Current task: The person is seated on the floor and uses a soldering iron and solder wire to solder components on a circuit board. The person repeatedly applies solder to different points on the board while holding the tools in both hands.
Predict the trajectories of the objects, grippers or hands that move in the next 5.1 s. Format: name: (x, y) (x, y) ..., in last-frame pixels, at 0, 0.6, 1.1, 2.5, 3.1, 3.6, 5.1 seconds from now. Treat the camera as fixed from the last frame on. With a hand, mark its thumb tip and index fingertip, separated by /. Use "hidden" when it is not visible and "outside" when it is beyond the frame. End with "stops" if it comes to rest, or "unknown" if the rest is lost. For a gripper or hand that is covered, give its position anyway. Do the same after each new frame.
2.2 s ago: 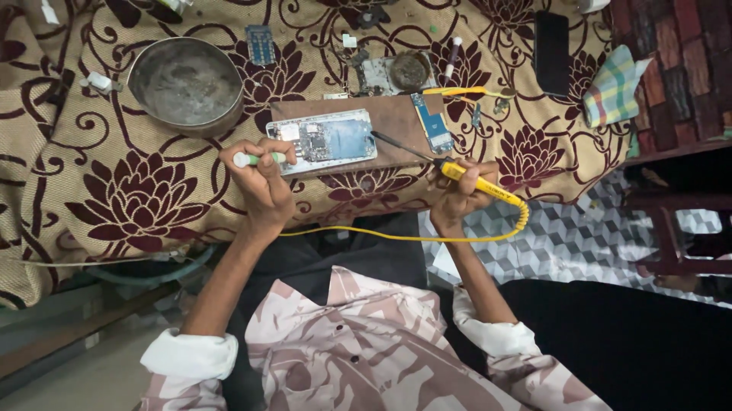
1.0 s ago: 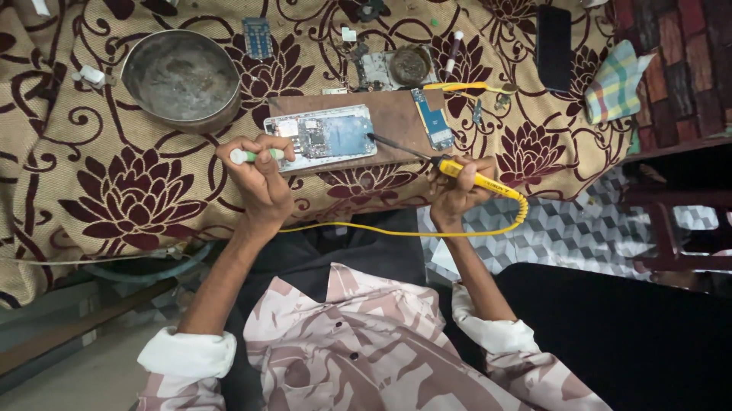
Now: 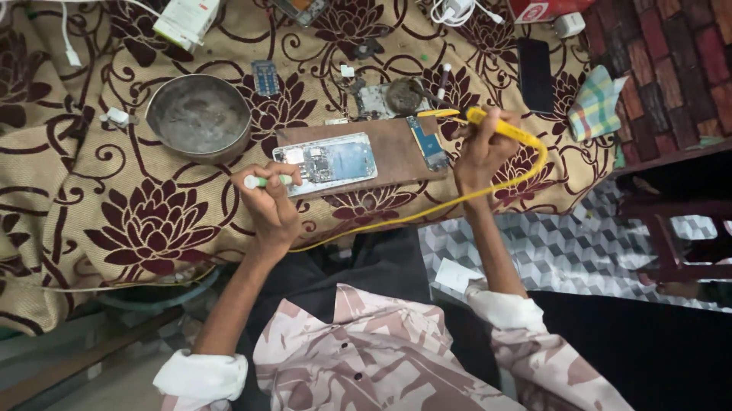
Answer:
yellow soldering iron: (477, 116) (452, 102) (450, 98) (445, 107) (431, 168) (443, 179) (442, 176)
green and white screwdriver: (267, 182) (265, 183) (266, 181) (265, 182) (264, 182) (268, 193) (276, 194)
left hand: (275, 180)/(270, 174) (275, 180)/(270, 174) (274, 180)/(269, 175) (274, 180)/(269, 175) (273, 179)/(268, 175) (280, 192)/(270, 186) (289, 198)/(280, 188)
right hand: (495, 110)/(486, 113) (465, 95)/(458, 106) (466, 87)/(457, 100) (457, 101)/(453, 106) (457, 156)/(438, 161) (469, 173)/(450, 175) (465, 169)/(448, 174)

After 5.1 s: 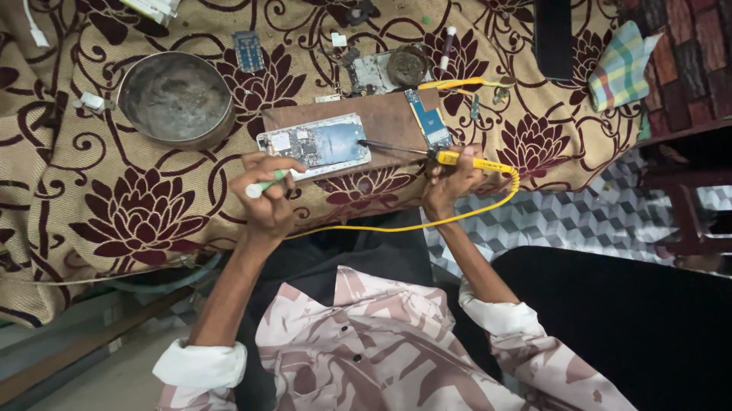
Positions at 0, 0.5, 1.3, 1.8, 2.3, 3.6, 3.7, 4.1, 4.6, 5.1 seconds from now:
yellow soldering iron: (447, 158) (444, 150) (416, 166) (414, 168) (409, 165) (399, 168) (400, 173) (384, 191) (389, 185) (402, 180)
right hand: (473, 150)/(455, 155) (469, 145)/(449, 150) (442, 157)/(425, 160) (435, 157)/(427, 162) (430, 152)/(426, 160) (414, 157)/(410, 165) (416, 160)/(413, 166) (389, 175)/(400, 194) (409, 174)/(406, 189) (428, 172)/(419, 181)

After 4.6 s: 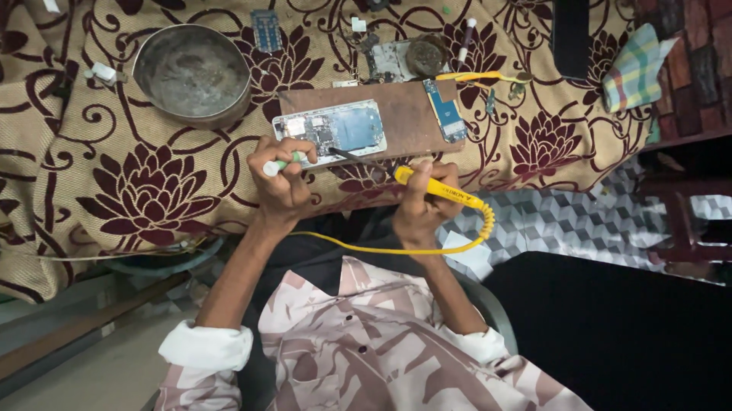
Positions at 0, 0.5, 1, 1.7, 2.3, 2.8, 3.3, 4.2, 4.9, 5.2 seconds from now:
yellow soldering iron: (405, 175) (418, 171) (428, 170) (422, 172) (420, 173) (411, 171) (399, 167) (436, 170) (496, 91) (487, 78)
left hand: (301, 169)/(285, 152) (299, 164)/(287, 150) (300, 162)/(286, 150) (301, 164)/(287, 150) (299, 164)/(284, 148) (296, 164)/(281, 150) (298, 163)/(281, 149) (293, 155)/(279, 148) (290, 166)/(275, 155) (292, 167)/(277, 155)
right hand: (427, 164)/(421, 180) (445, 164)/(435, 173) (458, 164)/(441, 170) (450, 166)/(436, 172) (450, 167)/(433, 171) (431, 162)/(425, 166) (376, 149)/(382, 152) (460, 168)/(452, 167) (519, 85)/(505, 94) (507, 70)/(494, 77)

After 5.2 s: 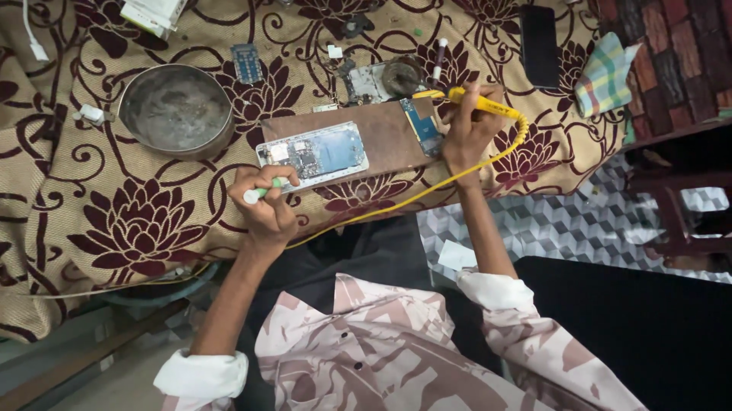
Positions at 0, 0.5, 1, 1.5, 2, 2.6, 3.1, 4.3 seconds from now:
yellow soldering iron: (457, 95) (460, 90) (456, 82) (451, 91) (457, 81) (469, 90) (434, 141) (411, 168)
right hand: (474, 86)/(464, 93) (478, 77)/(469, 91) (465, 71)/(459, 84) (467, 76)/(458, 91) (467, 65)/(465, 78) (492, 76)/(477, 84) (470, 131)/(438, 134) (439, 162)/(420, 159)

